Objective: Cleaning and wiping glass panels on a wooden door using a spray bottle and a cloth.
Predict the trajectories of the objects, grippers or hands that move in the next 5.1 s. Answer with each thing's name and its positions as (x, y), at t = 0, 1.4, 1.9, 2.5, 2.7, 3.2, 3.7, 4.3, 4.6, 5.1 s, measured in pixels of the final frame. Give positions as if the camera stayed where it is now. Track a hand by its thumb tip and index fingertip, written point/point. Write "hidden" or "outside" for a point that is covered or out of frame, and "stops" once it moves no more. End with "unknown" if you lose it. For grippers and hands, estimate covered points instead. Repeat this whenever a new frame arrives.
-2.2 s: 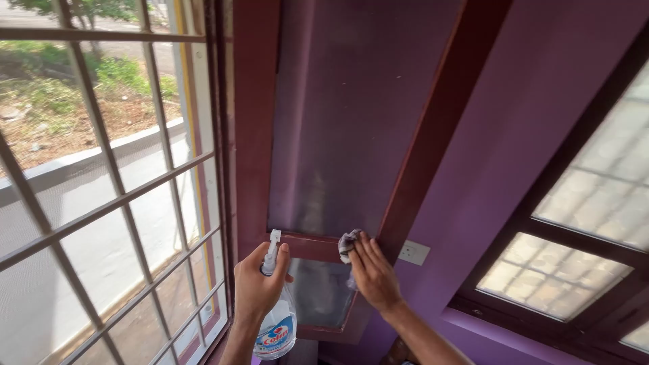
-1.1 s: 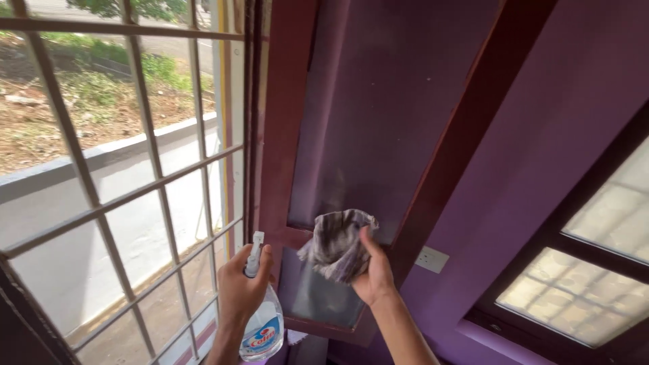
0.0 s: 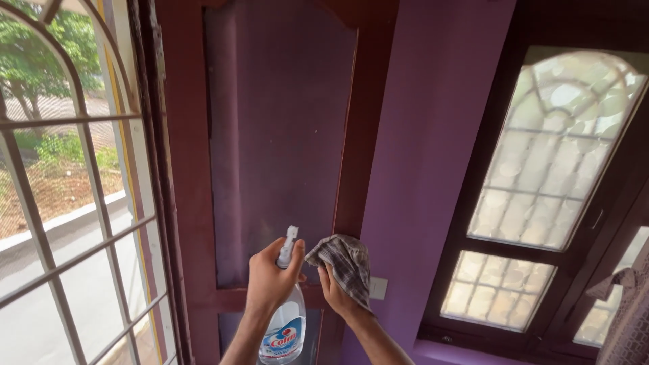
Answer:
clear spray bottle: (284, 320) (254, 209) (216, 250) (201, 336) (204, 358) outside outside outside outside outside
checkered cloth: (345, 265) (365, 48) (260, 84) (239, 230) (244, 261) (260, 333) outside outside outside outside
left hand: (303, 242)/(301, 257) (274, 142)/(271, 164) (236, 176)/(235, 196) (207, 258)/(209, 270) (208, 280)/(211, 292) (207, 329)/(211, 337) outside outside outside outside
right hand: (319, 269)/(324, 251) (337, 65)/(338, 40) (235, 91)/(240, 87) (213, 242)/(205, 220) (222, 274)/(211, 254) (292, 297)/(266, 308) (292, 355)/(282, 342) (316, 358)/(307, 342) (315, 359)/(305, 345) (308, 362)/(298, 352)

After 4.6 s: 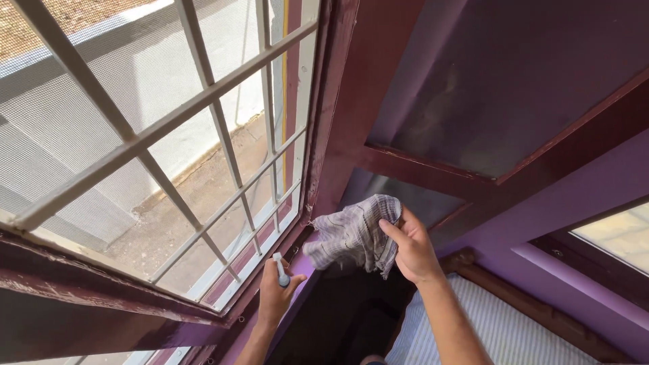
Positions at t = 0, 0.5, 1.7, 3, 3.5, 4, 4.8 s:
clear spray bottle: (283, 279) (251, 293) (251, 293) (251, 293) (251, 293) hidden hidden
checkered cloth: (357, 236) (349, 250) (416, 278) (437, 251) (387, 244) (390, 261) (379, 165)
left hand: (307, 275)/(285, 267) (267, 307)/(245, 292) (340, 230)/(340, 227) (351, 207)/(363, 175) (356, 161)/(354, 157) (435, 211)/(415, 188) (356, 58)/(343, 2)
right hand: (382, 222)/(377, 204) (376, 221)/(369, 207) (500, 278)/(495, 283) (520, 288)/(537, 258) (459, 261)/(439, 250) (446, 252)/(409, 229) (358, 188)/(353, 148)

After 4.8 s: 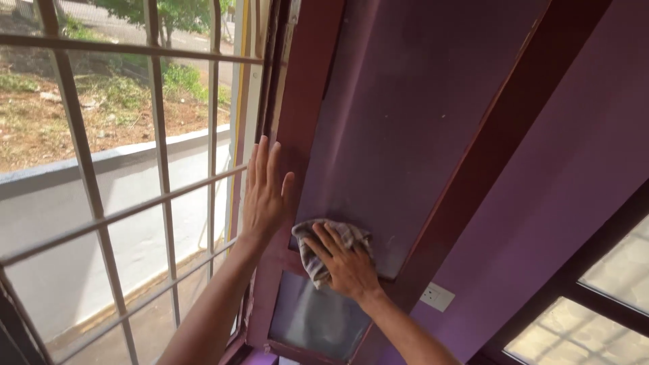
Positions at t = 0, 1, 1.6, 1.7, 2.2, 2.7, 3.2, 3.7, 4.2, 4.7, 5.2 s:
checkered cloth: (331, 246) (406, 30) (423, 11) (412, 6) outside outside (411, 18) (417, 64) (431, 83) (434, 104) (411, 151)
left hand: (292, 174)/(275, 144) (345, 52)/(334, 9) (324, 48)/(313, 4) (322, 46)/(306, 4) (318, 49)/(303, 8) (319, 47)/(307, 6) (319, 43)/(310, 2) (319, 42)/(311, 0) (318, 42)/(312, 1) (316, 46)/(309, 5) (320, 104)/(305, 69)
right hand: (319, 271)/(306, 238) (377, 60)/(374, 9) (398, 16)/outside (379, 13)/outside (341, 10)/outside (391, 9)/outside (371, 38)/outside (388, 71)/(410, 37) (400, 85)/(419, 54) (405, 108)/(421, 80) (383, 158)/(398, 129)

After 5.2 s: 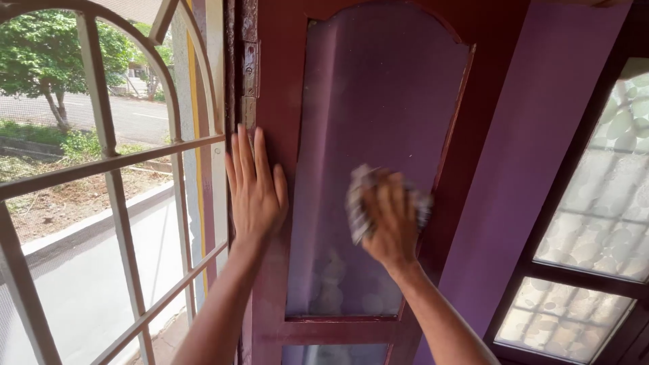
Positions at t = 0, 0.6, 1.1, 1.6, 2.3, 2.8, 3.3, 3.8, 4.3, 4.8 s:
checkered cloth: (385, 203) (350, 240) (316, 322) (335, 340) (337, 360) outside outside outside outside outside
left hand: (276, 165)/(255, 129) (256, 242)/(238, 215) (266, 283)/(254, 254) (258, 307)/(242, 279) outside/(230, 345) outside outside outside outside outside
right hand: (356, 212)/(369, 181) (326, 256)/(330, 227) (295, 354)/(290, 321) (313, 364)/(315, 335) outside/(325, 344) outside outside outside outside outside

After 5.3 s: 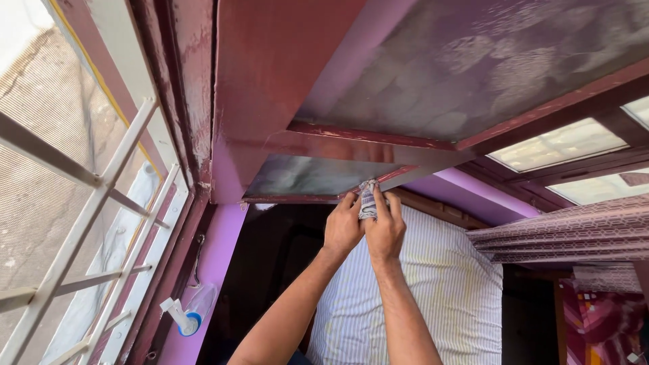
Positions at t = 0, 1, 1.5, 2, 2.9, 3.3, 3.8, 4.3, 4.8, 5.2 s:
checkered cloth: (368, 201) (267, 209) (62, 226) (90, 293) (7, 362) outside hidden hidden hidden hidden
left hand: (368, 213)/(364, 198) (256, 223)/(247, 200) (95, 256)/(39, 226) (118, 315)/(102, 301) outside outside unknown
right hand: (375, 208)/(377, 186) (265, 209)/(269, 198) (66, 239)/(65, 209) (89, 299)/(84, 282) outside outside unknown

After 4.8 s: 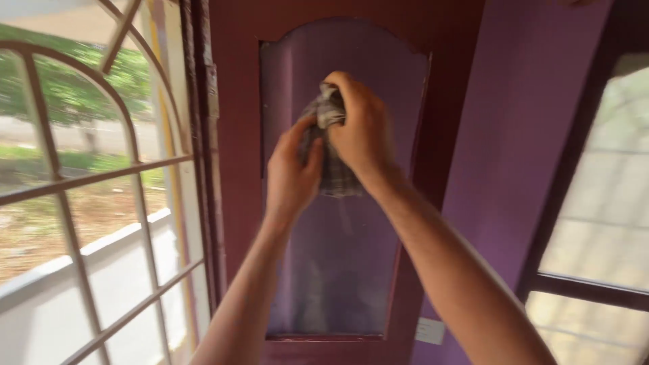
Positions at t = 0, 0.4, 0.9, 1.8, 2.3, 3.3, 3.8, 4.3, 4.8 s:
checkered cloth: (332, 137) (502, 87) outside outside (518, 253) (519, 65) (383, 194) (362, 249) (428, 249)
left hand: (317, 139)/(312, 116) (478, 81)/(480, 43) outside outside (488, 236)/(481, 237) (335, 107)/(331, 94) (331, 135)/(320, 109) (309, 206)/(293, 184) (310, 210)/(294, 189)
right hand: (336, 111)/(329, 82) (507, 44)/(497, 31) outside outside (525, 234)/(510, 214) (506, 75)/(517, 52) (356, 217)/(357, 197) (346, 273)/(341, 258) (412, 267)/(415, 255)

